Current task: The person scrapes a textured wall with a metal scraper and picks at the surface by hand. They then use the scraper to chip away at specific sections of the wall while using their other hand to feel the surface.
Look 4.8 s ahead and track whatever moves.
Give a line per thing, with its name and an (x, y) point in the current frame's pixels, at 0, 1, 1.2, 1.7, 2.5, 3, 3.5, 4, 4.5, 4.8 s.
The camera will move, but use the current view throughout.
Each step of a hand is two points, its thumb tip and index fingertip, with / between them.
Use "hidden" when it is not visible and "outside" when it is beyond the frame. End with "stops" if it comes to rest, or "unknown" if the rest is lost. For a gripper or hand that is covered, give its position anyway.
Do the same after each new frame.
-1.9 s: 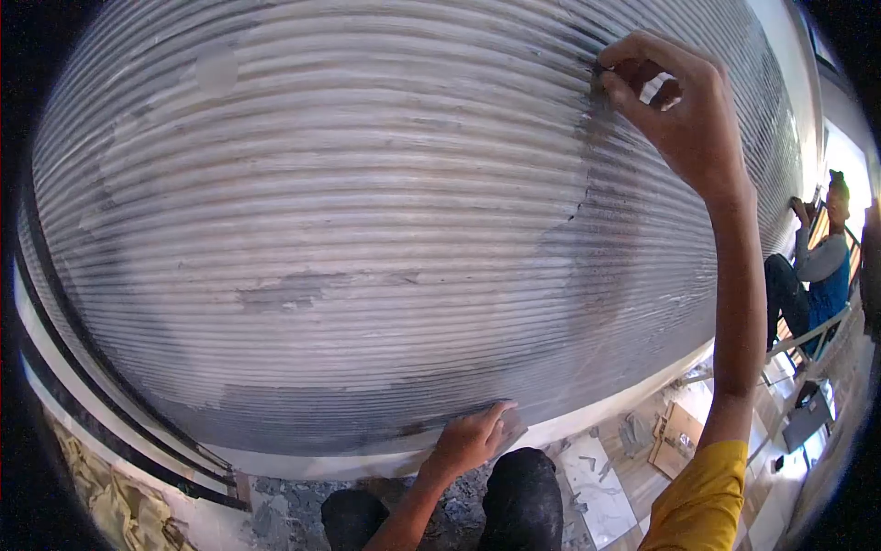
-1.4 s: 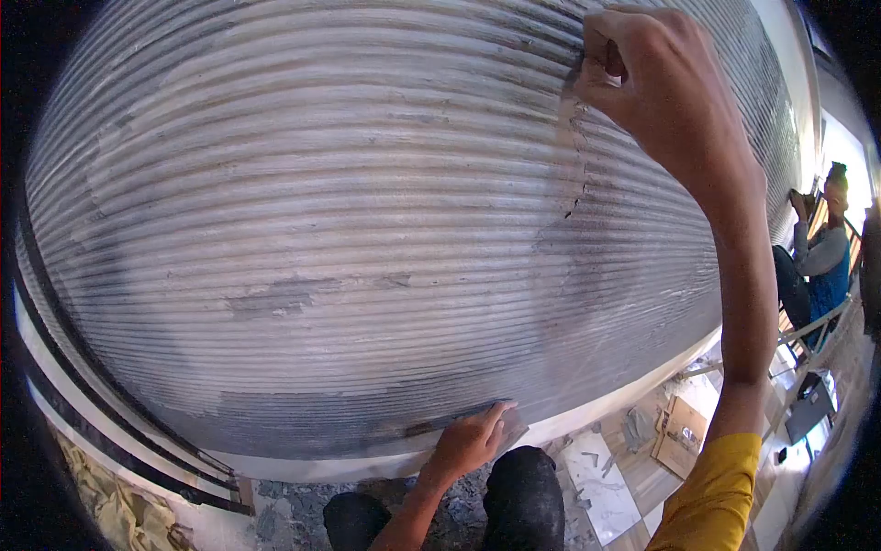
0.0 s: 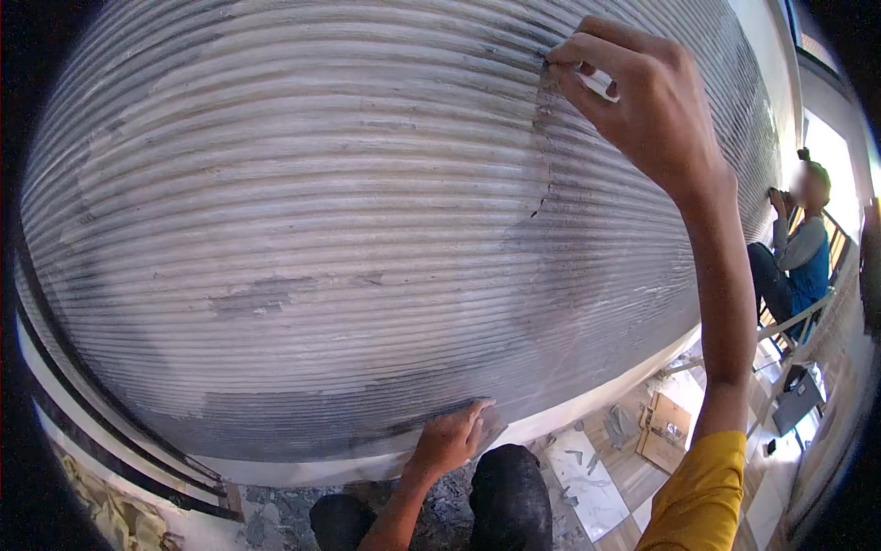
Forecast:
gray paint flake: hidden hidden hidden hidden hidden (546, 39) (549, 22) (538, 9) outside outside
right hand: (559, 71)/(554, 59) (591, 62)/(593, 54) (575, 51)/(577, 36) (563, 56)/(581, 52) (565, 58)/(584, 53) (559, 50)/(570, 36) (573, 19)/(582, 19) (556, 17)/(571, 21) (583, 6)/(586, 6) (568, 8)/outside

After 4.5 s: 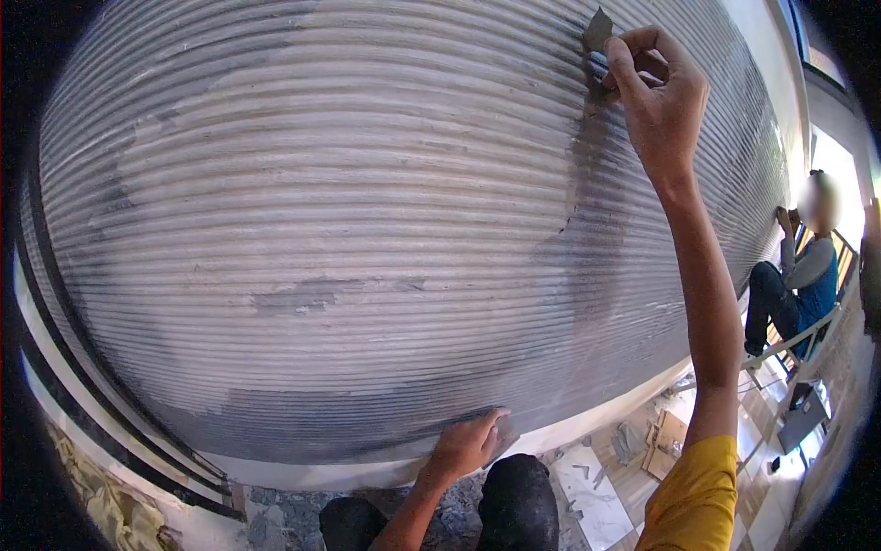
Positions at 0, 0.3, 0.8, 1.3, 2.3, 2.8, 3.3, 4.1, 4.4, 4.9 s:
gray paint flake: (597, 30) (599, 28) (519, 265) hidden hidden hidden hidden hidden hidden hidden
right hand: (611, 44)/(612, 43) (597, 45)/(609, 32) (631, 49)/(623, 38) (595, 57)/(593, 40) (458, 112)/(441, 91) unknown

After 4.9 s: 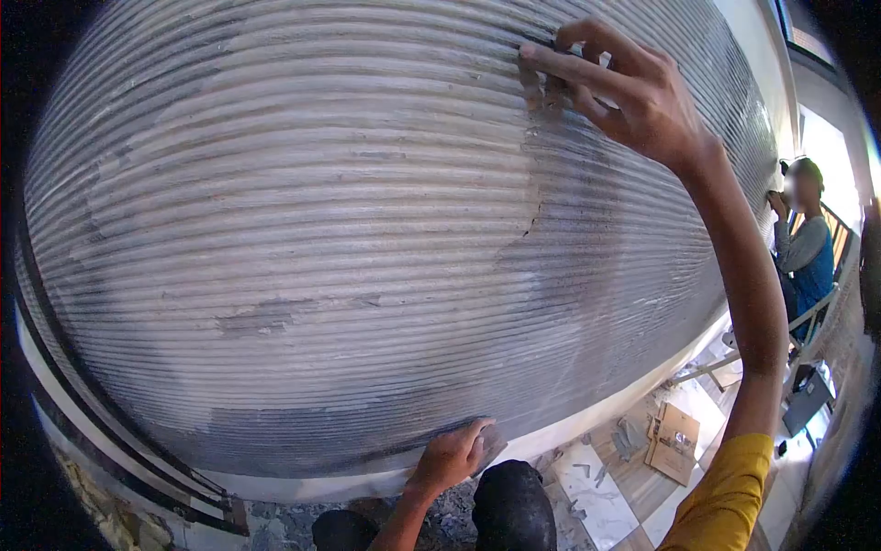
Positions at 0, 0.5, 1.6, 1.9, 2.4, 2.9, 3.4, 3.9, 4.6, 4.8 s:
rusty metal scraper blade: (489, 444) (487, 444) (486, 444) (486, 444) (488, 444) (500, 440) (495, 441) (518, 402) (584, 293) (584, 299)
left hand: (482, 441)/(489, 421) (480, 442)/(487, 423) (480, 441)/(487, 422) (480, 439)/(487, 421) (481, 439)/(489, 421) (486, 432)/(493, 410) (483, 434)/(486, 411) (485, 391)/(478, 357) (513, 233)/(543, 181) (505, 271)/(518, 224)
right hand: (574, 75)/(532, 62) (566, 72)/(556, 56) (551, 63)/(538, 36) (555, 61)/(544, 40) (536, 52)/(549, 37) (575, 77)/(572, 47) (584, 81)/(587, 56) (615, 273)/(612, 251) (608, 273)/(603, 245) (610, 276)/(602, 250)

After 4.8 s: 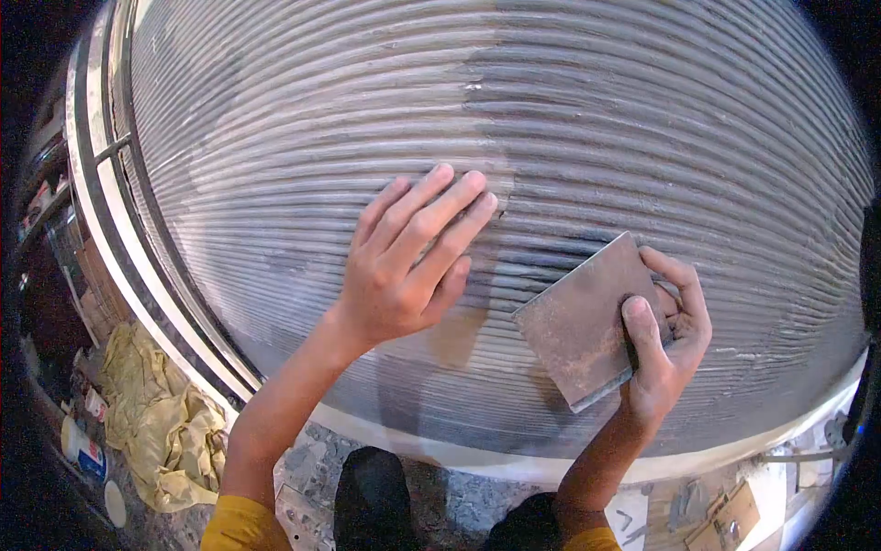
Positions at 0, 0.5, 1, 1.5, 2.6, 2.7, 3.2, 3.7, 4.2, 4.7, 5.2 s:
rusty metal scraper blade: (589, 321) (590, 325) (599, 332) (609, 338) (605, 338) (608, 339) (615, 347) (614, 350) (578, 344) (573, 345) (592, 356)
left hand: (470, 256)/(486, 201) (497, 282)/(491, 222) (496, 220)/(494, 223) (500, 229)/(495, 228) (500, 255)/(498, 249) (495, 252)/(490, 240) (542, 236)/(537, 236) (504, 262)/(507, 214) (485, 271)/(494, 224) (484, 262)/(489, 234) (481, 223)/(482, 221)
right hand: (632, 298)/(646, 258) (630, 304)/(647, 267) (644, 313)/(654, 275) (655, 317)/(664, 272) (652, 316)/(664, 271) (652, 316)/(665, 272) (662, 322)/(668, 277) (659, 323)/(664, 282) (615, 321)/(629, 288) (611, 315)/(630, 287) (629, 327)/(642, 296)

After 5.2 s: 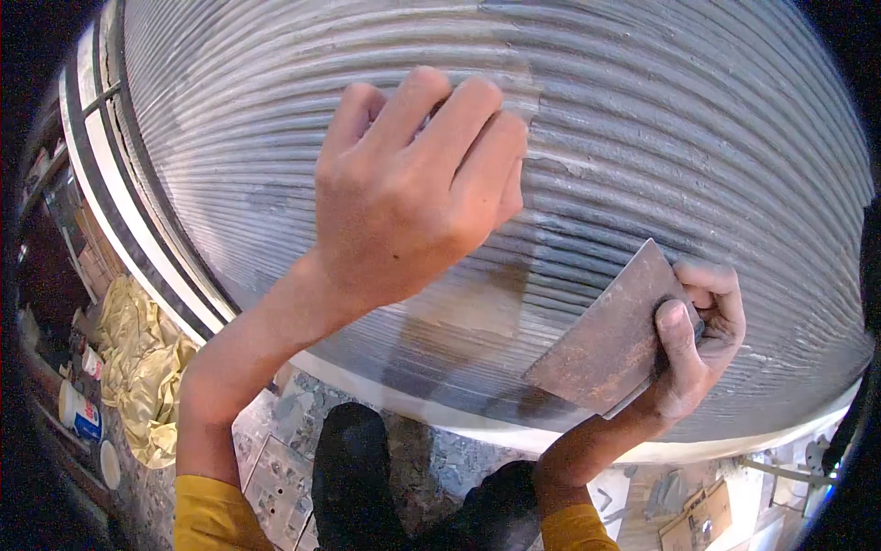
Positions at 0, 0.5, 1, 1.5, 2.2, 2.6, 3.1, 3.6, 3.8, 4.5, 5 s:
rusty metal scraper blade: (614, 336) (622, 339) (624, 340) (620, 340) (622, 335) (619, 337) (597, 325) (527, 273) (533, 273) (547, 295) (544, 297)
left hand: (492, 154)/(495, 149) (505, 164)/(519, 146) (516, 185)/(512, 177) (485, 193)/(491, 185) (539, 193)/(547, 170) (547, 193)/(544, 182) (523, 141)/(518, 111) (520, 113)/(517, 99) (501, 133)/(518, 119) (511, 126)/(537, 108) (500, 149)/(531, 132)
right hand: (666, 308)/(677, 272) (675, 316)/(681, 280) (674, 313)/(680, 276) (675, 310)/(679, 273) (674, 303)/(683, 270) (672, 305)/(681, 266) (655, 282)/(667, 257) (603, 229)/(608, 209) (608, 233)/(615, 216) (620, 255)/(628, 240) (621, 256)/(628, 238)

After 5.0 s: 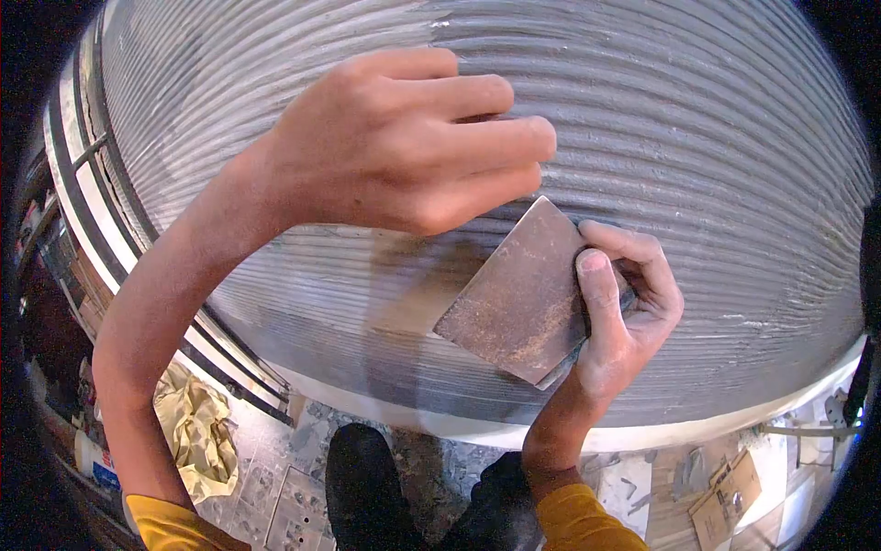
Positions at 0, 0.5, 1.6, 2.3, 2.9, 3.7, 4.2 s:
rusty metal scraper blade: (520, 296) (524, 302) (515, 287) (485, 213) (480, 220) (478, 214) (472, 213)
left hand: (463, 171)/(487, 153) (571, 42)/(549, 26) (484, 94)/(495, 69) (436, 257)/(447, 191) (445, 233)/(446, 183) (455, 238)/(455, 162) (442, 175)/(475, 107)
right hand: (585, 250)/(590, 232) (591, 252)/(593, 233) (581, 234)/(583, 216) (557, 152)/(548, 136) (559, 162)/(553, 142) (561, 155)/(551, 135) (557, 155)/(550, 138)

